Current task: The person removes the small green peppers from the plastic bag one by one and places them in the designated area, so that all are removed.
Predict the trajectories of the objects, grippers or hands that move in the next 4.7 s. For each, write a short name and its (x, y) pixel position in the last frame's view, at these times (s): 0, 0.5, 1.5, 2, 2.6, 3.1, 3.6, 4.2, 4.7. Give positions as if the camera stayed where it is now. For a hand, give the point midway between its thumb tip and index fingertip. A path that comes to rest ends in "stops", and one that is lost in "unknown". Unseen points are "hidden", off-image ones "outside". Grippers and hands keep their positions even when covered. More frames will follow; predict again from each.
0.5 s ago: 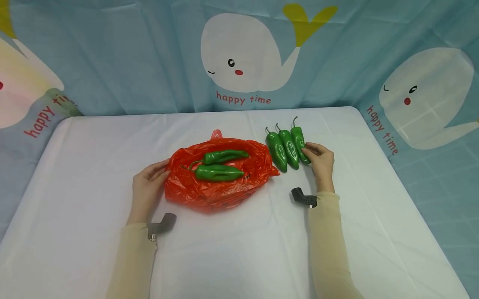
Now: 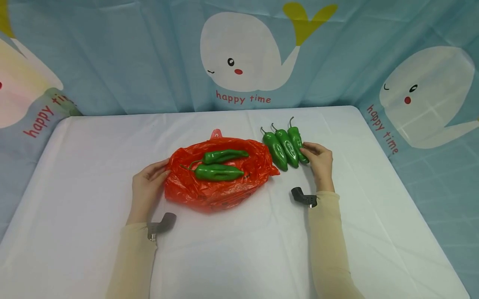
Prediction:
right hand: (299, 145) (301, 143) (271, 140) (247, 150) (229, 160) (224, 165) (221, 169) (217, 175) (217, 173)

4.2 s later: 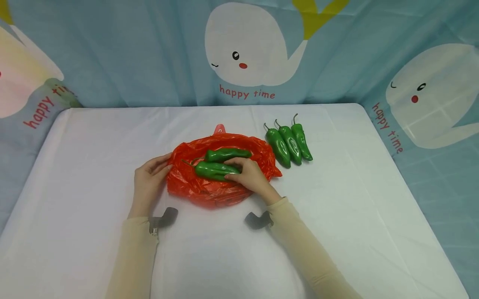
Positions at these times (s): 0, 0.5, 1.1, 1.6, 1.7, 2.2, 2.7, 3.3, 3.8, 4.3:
thick green pepper: (218, 171) (218, 169) (221, 162) (228, 153) (230, 152) (236, 147) (242, 142) (248, 139) (252, 138) (259, 135)
right hand: (219, 171) (220, 169) (223, 163) (233, 155) (234, 154) (240, 149) (246, 146) (253, 143) (256, 141) (263, 138)

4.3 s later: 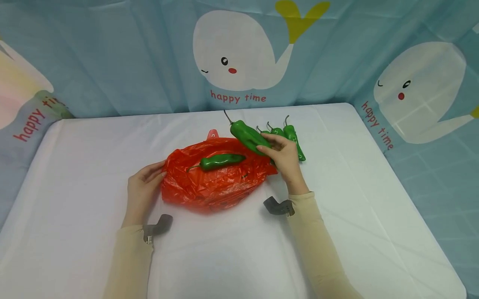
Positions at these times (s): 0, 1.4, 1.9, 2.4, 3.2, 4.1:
thick green pepper: (251, 138) (292, 130) (298, 132) (304, 135) (305, 140) (306, 142)
right hand: (255, 141) (296, 133) (302, 135) (307, 139) (307, 143) (311, 145)

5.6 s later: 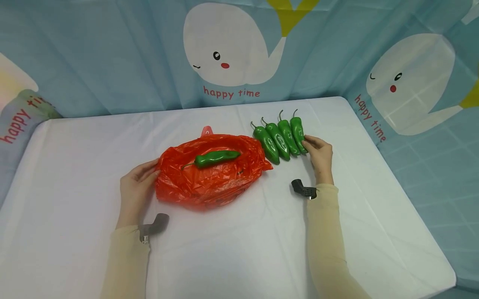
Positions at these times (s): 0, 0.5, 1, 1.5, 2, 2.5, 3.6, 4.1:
right hand: (301, 138) (300, 139) (304, 135) (287, 129) (271, 131) (254, 137) (216, 147) (210, 152)

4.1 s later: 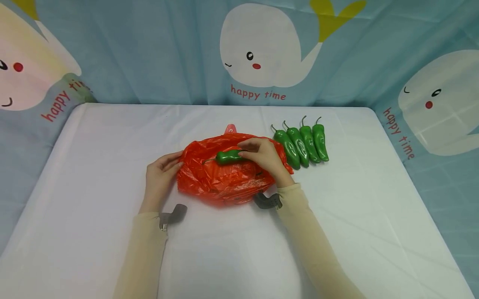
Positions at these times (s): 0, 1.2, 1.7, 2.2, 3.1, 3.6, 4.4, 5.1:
slender green pepper: (235, 156) (231, 162) (232, 158) (232, 154) (246, 142) (258, 135) (279, 130) (298, 127)
right hand: (233, 150) (229, 161) (231, 156) (232, 153) (248, 142) (261, 135) (283, 129) (301, 129)

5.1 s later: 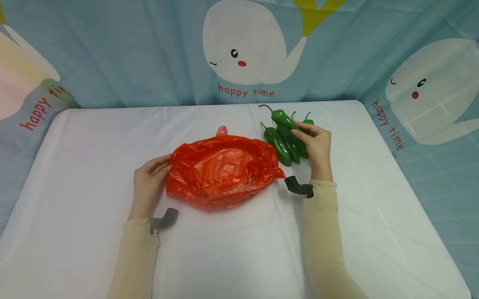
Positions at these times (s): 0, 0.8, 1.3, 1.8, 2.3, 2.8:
slender green pepper: (287, 124) (310, 126) (321, 130) (324, 136) stops
right hand: (290, 125) (313, 127) (324, 131) (327, 137) (324, 139) (326, 135)

